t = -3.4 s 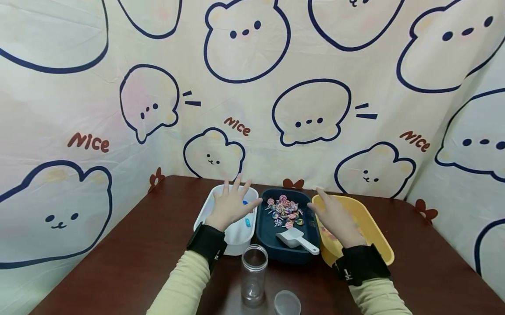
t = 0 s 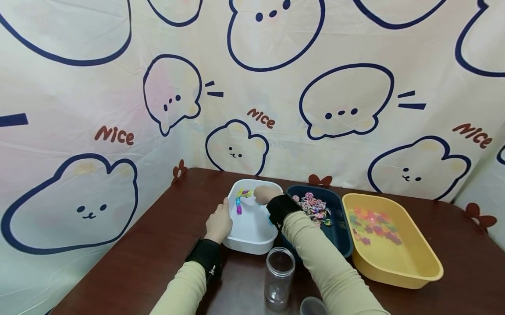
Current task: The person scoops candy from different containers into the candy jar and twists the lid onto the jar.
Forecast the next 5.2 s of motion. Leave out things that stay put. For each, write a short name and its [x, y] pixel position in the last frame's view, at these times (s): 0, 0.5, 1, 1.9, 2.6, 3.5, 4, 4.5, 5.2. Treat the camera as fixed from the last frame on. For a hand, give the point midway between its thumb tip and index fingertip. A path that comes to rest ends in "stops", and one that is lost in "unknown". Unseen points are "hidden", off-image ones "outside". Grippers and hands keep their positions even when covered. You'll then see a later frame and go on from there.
white plastic scoop: [249, 199] [251, 198] [250, 198] [249, 198] [250, 194] [252, 185] [274, 194] [322, 249] [342, 285]
bunch of bright multicolored candies: [245, 194] [246, 193] [246, 193] [246, 194] [247, 192] [249, 182] [271, 191] [317, 245] [336, 281]

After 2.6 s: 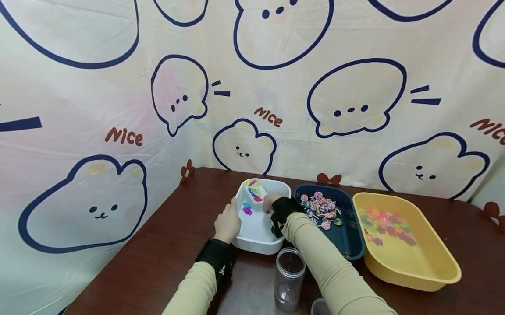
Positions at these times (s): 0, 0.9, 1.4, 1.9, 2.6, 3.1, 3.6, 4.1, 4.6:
white plastic scoop: [257, 193] [259, 184] [283, 194] [332, 250] [353, 286] [358, 287] [357, 277] [351, 264] [353, 262]
clear plastic jar: [289, 278] [289, 278] [289, 278] [289, 278] [291, 282] [308, 283] stops
bunch of bright multicolored candies: [255, 191] [256, 181] [279, 191] [327, 245] [347, 282] [351, 282] [350, 274] [345, 265] [312, 299]
right hand: [276, 211] [279, 201] [310, 206] [365, 265] [393, 305] [405, 301] [406, 286] [400, 272] [399, 272]

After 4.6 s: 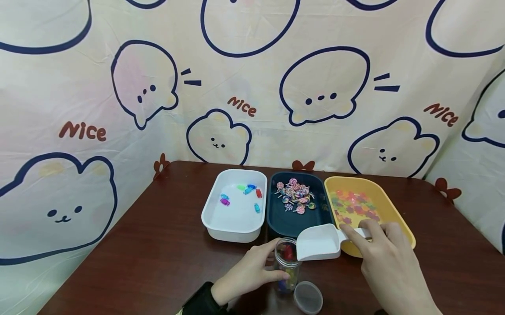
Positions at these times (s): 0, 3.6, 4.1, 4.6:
white plastic scoop: [322, 242] hidden hidden [288, 194]
bunch of swirl lollipop candies: [295, 194] hidden hidden [285, 191]
left hand: [300, 259] [277, 210] stops

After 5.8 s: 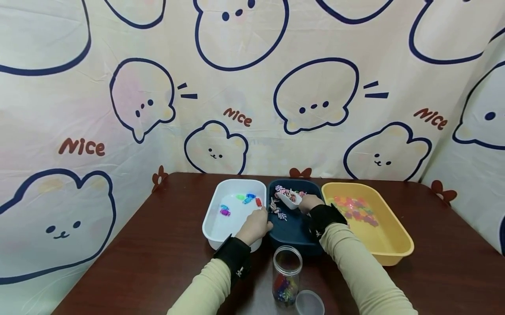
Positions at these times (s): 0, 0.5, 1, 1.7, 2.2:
white plastic scoop: [290, 199] [290, 198] [300, 201] [325, 242] [325, 250]
bunch of swirl lollipop candies: [288, 195] [288, 193] [296, 196] [320, 239] [320, 250]
left hand: [275, 217] [276, 220] [276, 213] [294, 254] [303, 258]
right hand: [312, 210] [312, 204] [327, 209] [356, 247] [357, 245]

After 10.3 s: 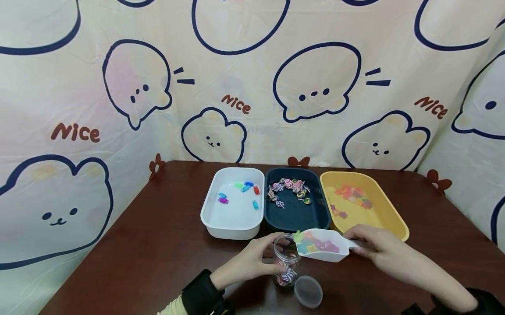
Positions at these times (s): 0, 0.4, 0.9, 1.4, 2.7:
bunch of pastel star candies: [317, 244] [320, 243] [319, 242] [290, 257] [290, 257]
left hand: [297, 252] [299, 253] [302, 253] [303, 253] [275, 212]

